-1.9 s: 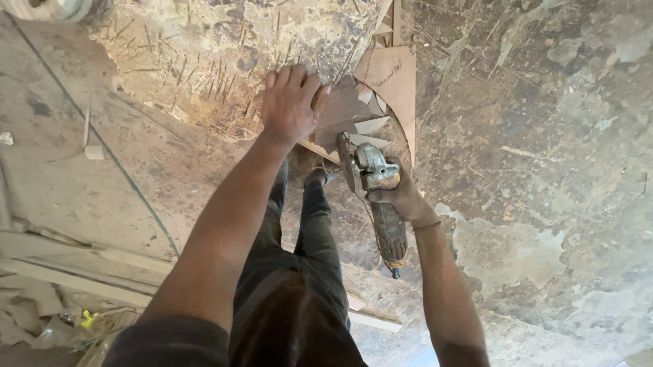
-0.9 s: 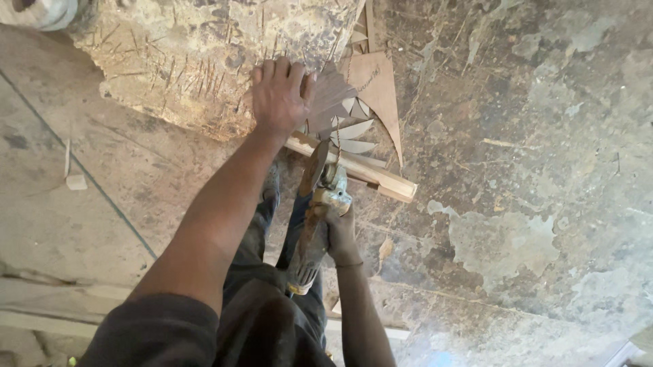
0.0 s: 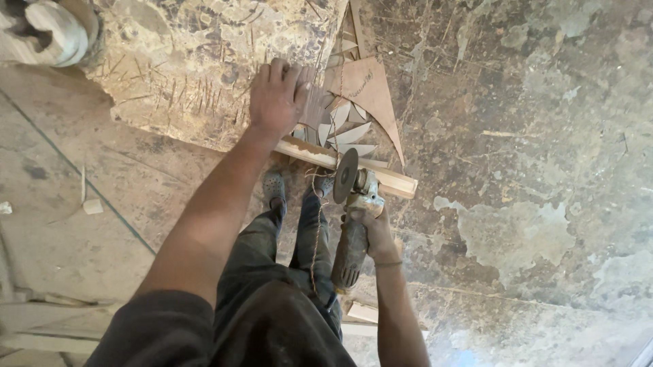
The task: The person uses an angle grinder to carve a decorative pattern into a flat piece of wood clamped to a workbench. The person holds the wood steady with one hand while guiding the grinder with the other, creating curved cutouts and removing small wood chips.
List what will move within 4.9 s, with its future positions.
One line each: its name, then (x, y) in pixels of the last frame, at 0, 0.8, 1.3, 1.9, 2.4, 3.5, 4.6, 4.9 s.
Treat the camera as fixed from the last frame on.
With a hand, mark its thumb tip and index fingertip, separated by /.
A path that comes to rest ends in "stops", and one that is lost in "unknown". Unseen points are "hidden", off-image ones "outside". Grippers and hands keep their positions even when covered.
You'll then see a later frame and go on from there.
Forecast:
angle grinder: (355, 219) (433, 215) (488, 203) (456, 257) (465, 248) (362, 150) (371, 159) (363, 147)
dark brown carved wood piece: (304, 102) (304, 97) (316, 75) (276, 95) (316, 98) stops
left hand: (305, 86)/(295, 67) (311, 93)/(282, 64) (308, 74)/(317, 60) (277, 100)/(245, 88) (311, 90)/(308, 82) (308, 89)/(304, 86) stops
right hand: (354, 214)/(357, 198) (443, 204)/(435, 191) (504, 195)/(492, 182) (477, 253)/(469, 232) (480, 242)/(480, 221) (359, 143)/(358, 132) (363, 153)/(366, 132) (359, 140)/(364, 123)

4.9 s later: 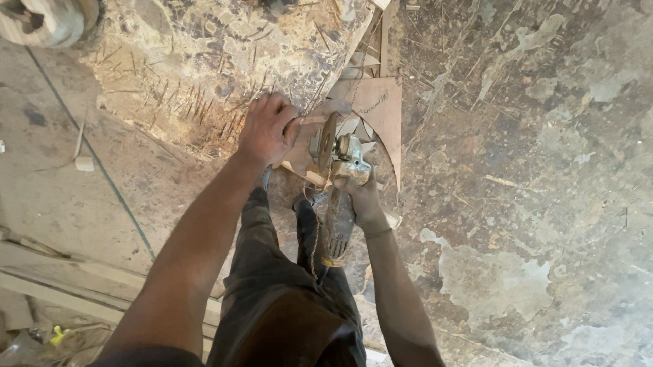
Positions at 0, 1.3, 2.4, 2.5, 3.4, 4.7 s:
angle grinder: (342, 189) (350, 204) (355, 210) (354, 209) (365, 217) (363, 224)
left hand: (299, 122)/(293, 118) (300, 121)/(295, 114) (304, 112)/(300, 107) (305, 111)/(300, 104) (309, 112)/(302, 105) (303, 109)/(294, 102)
right hand: (338, 183)/(349, 164) (338, 200)/(349, 168) (344, 203)/(352, 175) (342, 200)/(349, 173) (351, 215)/(355, 183) (351, 218)/(357, 186)

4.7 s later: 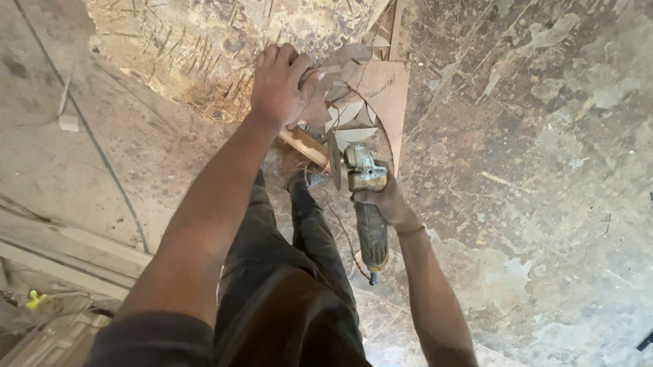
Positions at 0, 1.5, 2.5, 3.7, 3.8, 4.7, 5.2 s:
angle grinder: (367, 204) (366, 237) (369, 225) (375, 197) (368, 203) (321, 228) (358, 207)
dark brown carved wood piece: (317, 94) (299, 90) (320, 102) stops
left hand: (316, 76)/(307, 68) (292, 74)/(276, 71) (324, 71)/(307, 50) (326, 66)/(307, 48) (325, 67)/(306, 49) (318, 62)/(294, 34) (313, 61)/(299, 26)
right hand: (356, 197)/(364, 165) (362, 230)/(369, 212) (362, 218)/(371, 194) (362, 195)/(372, 160) (355, 201)/(367, 167) (320, 224)/(334, 205) (348, 203)/(358, 170)

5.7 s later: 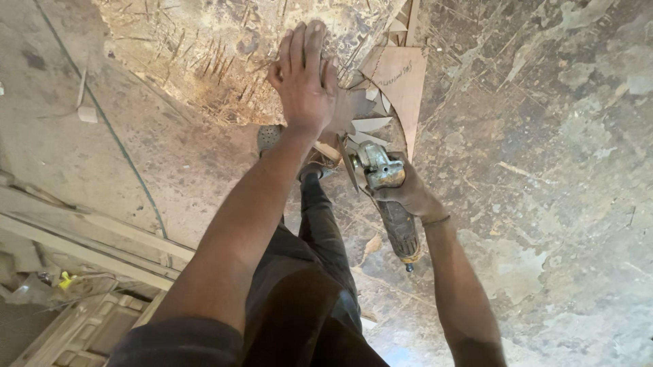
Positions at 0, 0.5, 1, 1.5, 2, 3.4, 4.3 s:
angle grinder: (388, 196) (354, 213) (328, 227) (348, 230) (364, 205) (346, 219) (380, 200)
left hand: (332, 61)/(318, 27) (327, 61)/(314, 26) (319, 56)/(296, 20) (334, 65)/(323, 54) (320, 47)/(311, 59) (335, 82)/(312, 54) (337, 80)/(321, 57)
right hand: (374, 196)/(380, 158) (346, 210)/(362, 178) (325, 225)/(341, 203) (345, 225)/(365, 200) (355, 202)/(370, 171) (340, 210)/(355, 189) (369, 197)/(380, 163)

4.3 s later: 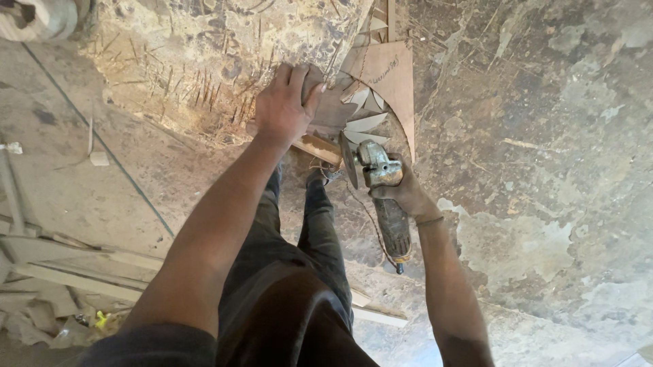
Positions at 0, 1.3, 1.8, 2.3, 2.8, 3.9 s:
angle grinder: (384, 194) (361, 236) (387, 232) (382, 201) (364, 194) (386, 187)
left hand: (322, 86)/(304, 67) (304, 86)/(288, 81) (309, 86)/(296, 78) (314, 85)/(307, 83) stops
right hand: (372, 193)/(378, 158) (360, 231)/(366, 216) (387, 229)/(388, 214) (373, 196)/(381, 169) (358, 189)/(367, 163) (373, 186)/(376, 150)

